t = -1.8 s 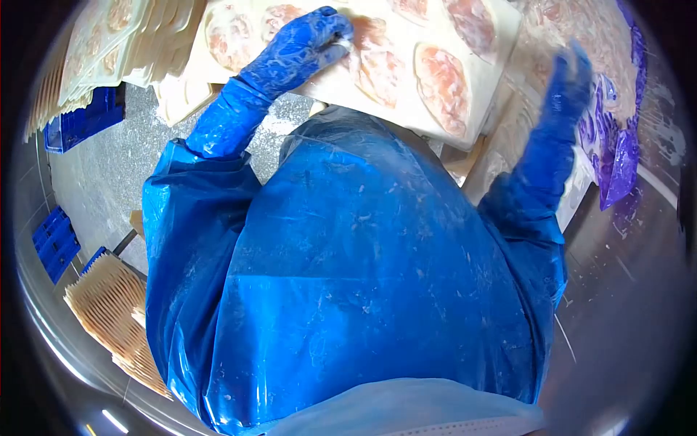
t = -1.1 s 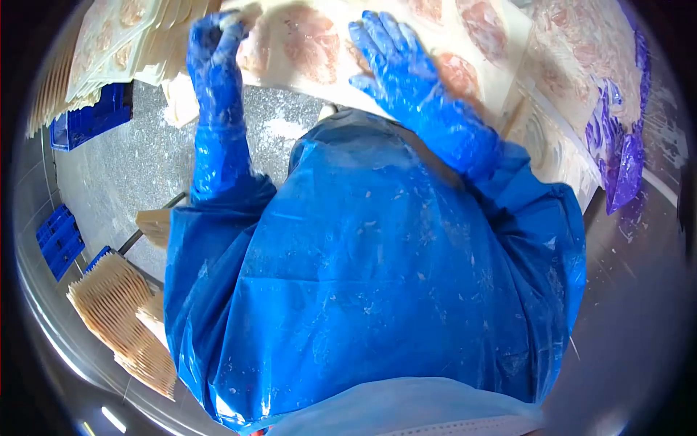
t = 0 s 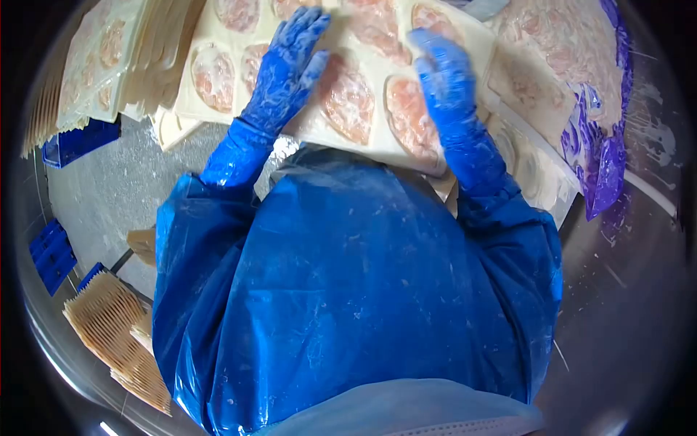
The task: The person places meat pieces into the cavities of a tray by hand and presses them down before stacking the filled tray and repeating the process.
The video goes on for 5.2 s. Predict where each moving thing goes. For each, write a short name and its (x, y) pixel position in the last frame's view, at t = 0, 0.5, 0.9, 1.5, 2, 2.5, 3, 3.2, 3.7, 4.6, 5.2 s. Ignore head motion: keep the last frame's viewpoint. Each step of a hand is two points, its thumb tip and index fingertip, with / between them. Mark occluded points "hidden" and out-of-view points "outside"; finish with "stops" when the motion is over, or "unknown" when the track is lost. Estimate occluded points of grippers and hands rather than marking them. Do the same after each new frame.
white eight-cavity tray filled with meat: (332, 60) (332, 60) (332, 60) (332, 60) (332, 60) (332, 60) (332, 60) (332, 60) (332, 60) (332, 60) (344, 43)
left hand: (329, 51)/(327, 11) (380, 59)/(387, 44) (380, 56)/(382, 44) (347, 2)/outside (416, 142)/(437, 100) (435, 146)/(465, 110) (436, 142)/(466, 108) (439, 143)/(465, 106) (423, 141)/(424, 85) (216, 78)/(188, 62) (167, 99)/(169, 80)
right hand: (401, 59)/(396, 42) (391, 61)/(393, 54) (397, 66)/(398, 57) (483, 100)/(483, 90) (419, 178)/(432, 142) (516, 134)/(530, 123) (478, 74)/(478, 67) (474, 72)/(474, 66) (422, 179)/(427, 145) (490, 20)/(490, 16) (507, 130)/(477, 110)

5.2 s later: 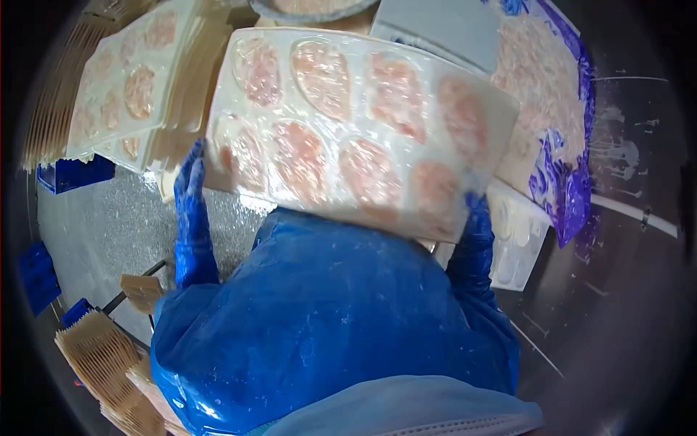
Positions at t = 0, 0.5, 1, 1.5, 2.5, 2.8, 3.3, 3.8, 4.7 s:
white eight-cavity tray filled with meat: (348, 129) (437, 27) (385, 10) (134, 70) stops
handful of raw meat pieces: hidden hidden hidden hidden (516, 92) (510, 102) (510, 121) (383, 117) (389, 132)
left hand: (194, 163)/(193, 144) outside (198, 7)/outside (100, 148)/(109, 131) (511, 102)/(516, 78) (508, 113)/(514, 103) (498, 144)/(505, 118) (355, 136)/(362, 126) (265, 89)/(282, 69)
right hand: (477, 191)/(452, 177) (550, 94)/(532, 86) (512, 91)/(496, 79) (152, 89)/(151, 82) (509, 95)/(531, 90) (507, 102)/(521, 98) (504, 131)/(513, 121) (378, 142)/(387, 126) (300, 107)/(288, 84)

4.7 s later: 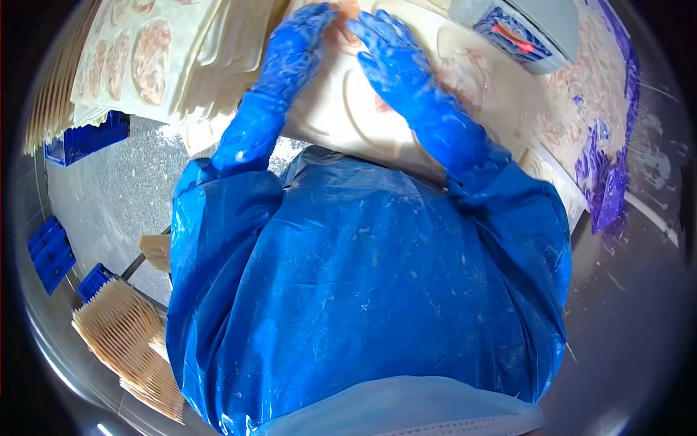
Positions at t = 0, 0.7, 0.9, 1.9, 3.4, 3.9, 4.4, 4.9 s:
handful of raw meat pieces: (457, 78) (457, 78) (457, 78) (457, 78) (441, 123) (418, 128) stops
pink raw meat piece: (344, 22) (330, 21) stops
pink raw meat piece: hidden hidden hidden (507, 113) (509, 96) stops
pink raw meat piece: hidden hidden hidden hidden (490, 123) (456, 74) (454, 74) (460, 65)
left hand: (313, 33)/(337, 11) (430, 100)/(441, 79) (453, 99)/(457, 79) (487, 113)/(513, 89) (446, 115)/(461, 102) (443, 65)/(459, 54) (443, 57)/(463, 32) (375, 86)/(370, 69)
right hand: (357, 57)/(345, 29) (476, 112)/(485, 100) (495, 113)/(505, 103) (504, 123)/(519, 103) (505, 125)/(513, 104) (468, 78)/(483, 53) (445, 94)/(461, 55) (392, 80)/(394, 76)

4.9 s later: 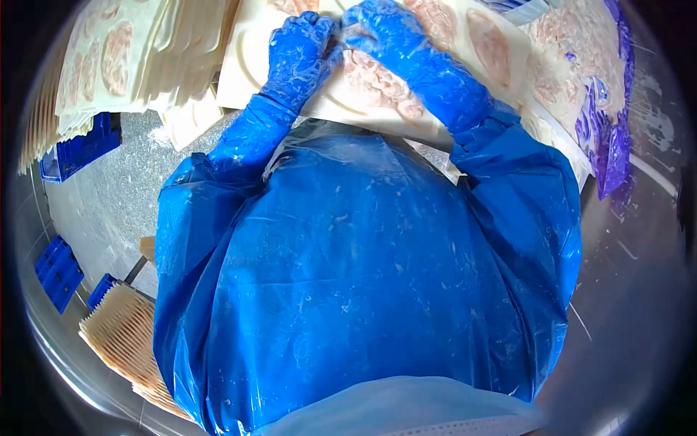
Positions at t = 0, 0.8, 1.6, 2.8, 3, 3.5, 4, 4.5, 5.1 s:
handful of raw meat pieces: (379, 83) (379, 83) (379, 83) (379, 83) (379, 83) (379, 83) (379, 83) (387, 87) (423, 85)
pink raw meat piece: (346, 35) (360, 6) (365, 1) stops
small raw meat piece: hidden hidden hidden hidden hidden hidden hidden (383, 112) (465, 96)
left hand: (339, 45)/(331, 29) outside (339, 17)/outside (295, 45)/(302, 28) (214, 59)/(218, 37) (272, 72)/(280, 54) (296, 78)/(305, 59) (354, 73)/(359, 59) (373, 47)/(383, 19)
right hand: (357, 37)/(359, 33) outside (374, 32)/(365, 17) outside (271, 45)/(265, 27) (306, 68)/(310, 53) (304, 84)/(308, 54) (377, 104)/(365, 84) (472, 97)/(466, 80)

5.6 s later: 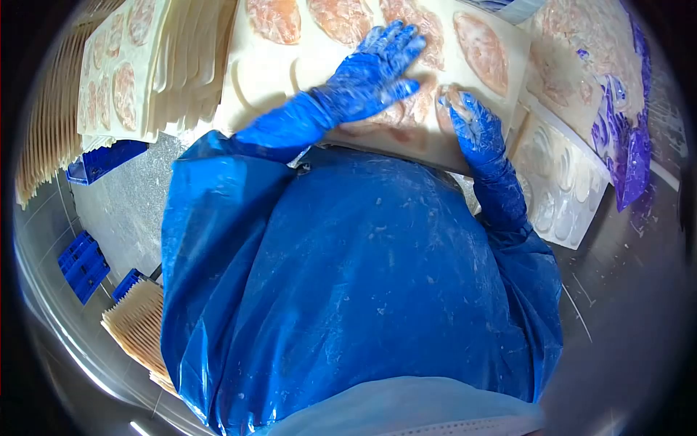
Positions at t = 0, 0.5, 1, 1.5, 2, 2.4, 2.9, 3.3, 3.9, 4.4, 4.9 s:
handful of raw meat pieces: (392, 112) (392, 112) (374, 116) (384, 113) (393, 111) (400, 109) hidden hidden hidden hidden hidden
pink raw meat piece: hidden hidden (340, 119) (316, 98) stops
pink raw meat piece: hidden hidden hidden hidden hidden (395, 93) (284, 68) (250, 100) (242, 86) (234, 86) (250, 94)
small raw meat piece: (449, 106) (462, 111) (456, 108) stops
left hand: (418, 88)/(423, 45) (389, 12)/outside (324, 105)/(322, 89) (292, 68)/(295, 55) (303, 119)/(320, 104) (382, 94)/(388, 73) (279, 76)/(281, 53) (242, 102)/(236, 82) (268, 123)/(265, 101) (239, 95)/(226, 70) (226, 113)/(225, 89)
right hand: (452, 111)/(449, 92) (451, 132)/(465, 100) (363, 117)/(366, 96) (350, 100)/(357, 82) (339, 143)/(325, 133) (397, 92)/(403, 73) (295, 56)/(304, 48) (264, 99)/(254, 83) (259, 71)/(269, 59) (244, 80)/(239, 75) (285, 76)/(267, 71)

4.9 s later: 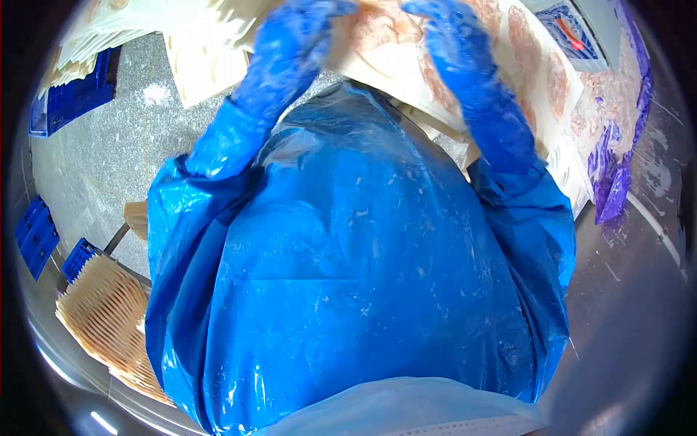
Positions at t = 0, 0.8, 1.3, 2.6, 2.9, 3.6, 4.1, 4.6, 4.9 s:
small raw meat piece: (529, 117) (529, 117) (529, 117) (529, 117) (524, 119) (544, 143) (498, 101) (510, 119) (510, 119)
left hand: (324, 37)/(343, 7) (345, 30)/(366, 4) (435, 70)/(438, 18) (450, 44)/(454, 15) (488, 96)/(504, 91) (482, 105)/(500, 90) (499, 61)/(501, 32) (492, 113)/(518, 86) (514, 121)/(539, 87)
right hand: (421, 30)/(401, 14) (393, 98)/(374, 82) (499, 110)/(492, 96) (546, 136)/(549, 125) (527, 140)/(532, 130) (553, 141)/(546, 132) (499, 112)/(505, 89) (491, 155)/(503, 129) (513, 165)/(523, 147)

